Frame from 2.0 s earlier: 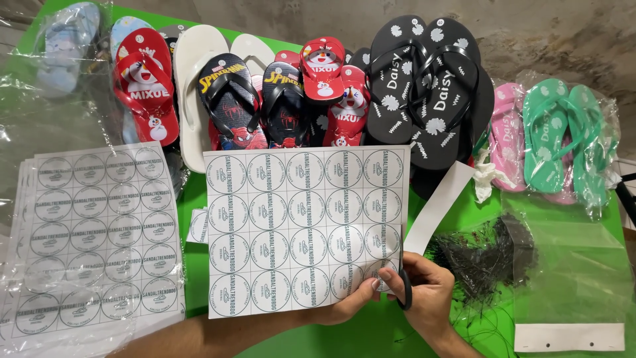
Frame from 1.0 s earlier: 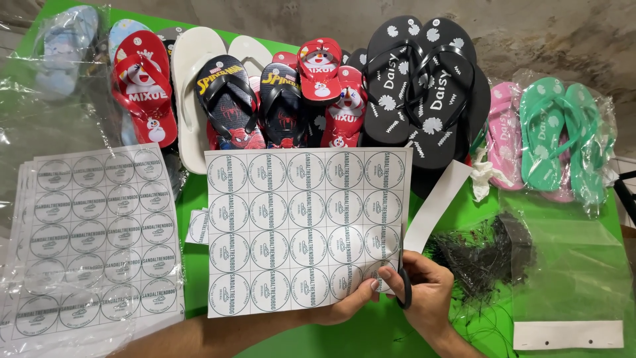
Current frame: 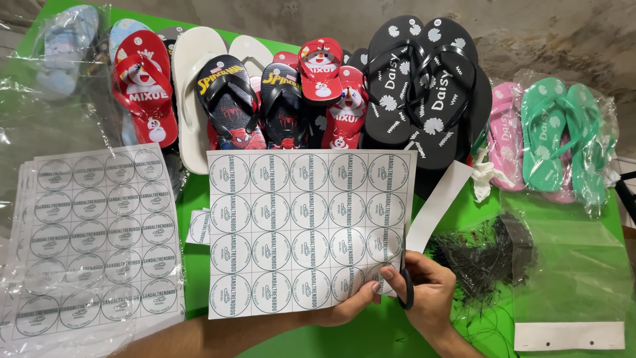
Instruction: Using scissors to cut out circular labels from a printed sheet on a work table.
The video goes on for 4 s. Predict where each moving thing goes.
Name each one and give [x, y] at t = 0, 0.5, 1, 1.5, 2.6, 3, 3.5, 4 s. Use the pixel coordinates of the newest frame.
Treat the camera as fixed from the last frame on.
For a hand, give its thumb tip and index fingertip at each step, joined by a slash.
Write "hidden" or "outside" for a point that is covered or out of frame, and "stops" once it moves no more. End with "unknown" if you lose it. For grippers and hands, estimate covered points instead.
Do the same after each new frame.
printed sheet of circular labels: [309, 232] [311, 232] [311, 232] [312, 230] [309, 217] [305, 222] [318, 221] [318, 230]
left hand: [377, 288]/[375, 297] [378, 290]/[376, 300] [377, 291]/[376, 300] [377, 288]/[377, 297] [373, 286]/[370, 304] [372, 285]/[372, 302] [377, 294]/[375, 309] [383, 299]/[386, 309]

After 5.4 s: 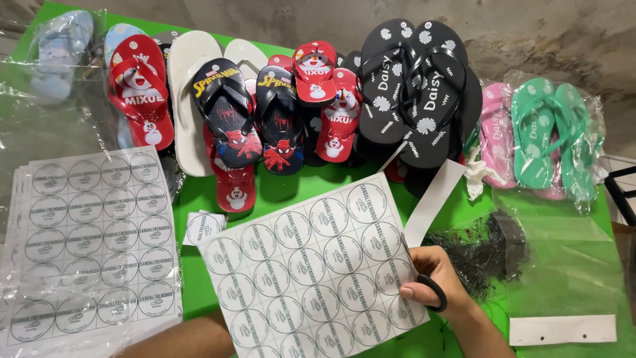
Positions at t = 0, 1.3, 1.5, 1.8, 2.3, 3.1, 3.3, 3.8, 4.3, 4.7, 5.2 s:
printed sheet of circular labels: [314, 278] [332, 291] [330, 291] [330, 289] [330, 290] [329, 291] stops
black-handled scissors: [425, 285] [410, 271] stops
left hand: [355, 259]/[372, 266] [346, 236]/[347, 238] stops

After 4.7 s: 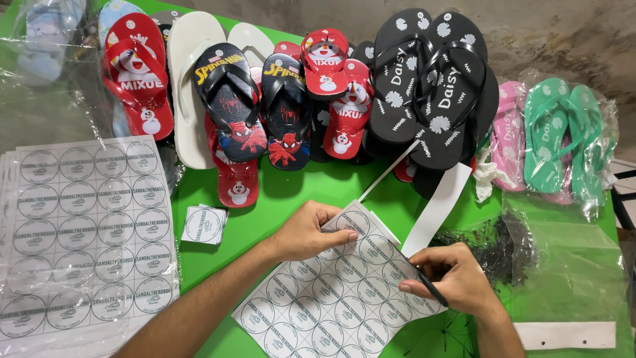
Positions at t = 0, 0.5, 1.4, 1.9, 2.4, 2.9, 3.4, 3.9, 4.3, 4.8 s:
left hand: [357, 235]/[357, 240] [358, 237]/[357, 241] [359, 239]/[359, 241] [359, 238]/[358, 242] [359, 240]/[356, 244] [360, 241]/[356, 245] [360, 241]/[358, 245] [361, 242]/[345, 249] [361, 243]/[341, 248] [362, 245]/[353, 250]

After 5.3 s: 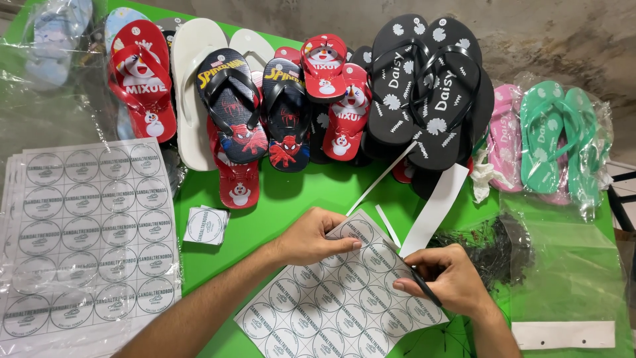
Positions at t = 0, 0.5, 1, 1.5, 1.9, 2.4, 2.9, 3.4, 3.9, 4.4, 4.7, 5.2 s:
left hand: [361, 244]/[350, 250] [361, 244]/[355, 249] [362, 245]/[355, 250] [362, 246]/[353, 251] [362, 247]/[349, 253] [363, 246]/[348, 253] [364, 248]/[351, 255] [363, 248]/[348, 254] [365, 252]/[352, 258] [365, 252]/[359, 257] [366, 254]/[360, 259] [368, 257]/[358, 263]

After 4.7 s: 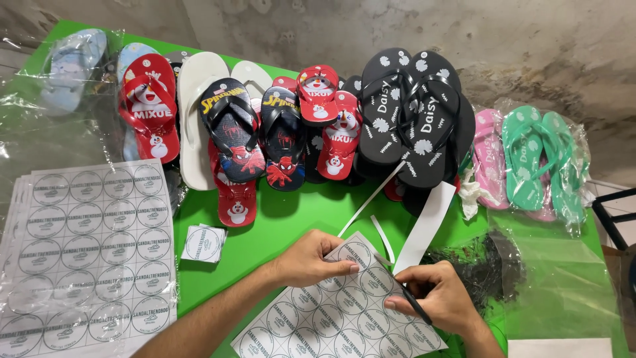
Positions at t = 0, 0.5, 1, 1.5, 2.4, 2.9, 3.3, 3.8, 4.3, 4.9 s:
left hand: [359, 269]/[353, 274] [361, 271]/[351, 277] [360, 272]/[358, 275] [362, 275]/[357, 279] [361, 261]/[348, 281] [362, 263]/[344, 284] [361, 263]/[341, 282] [361, 265]/[337, 281] [359, 266]/[339, 286] [358, 267]/[341, 286]

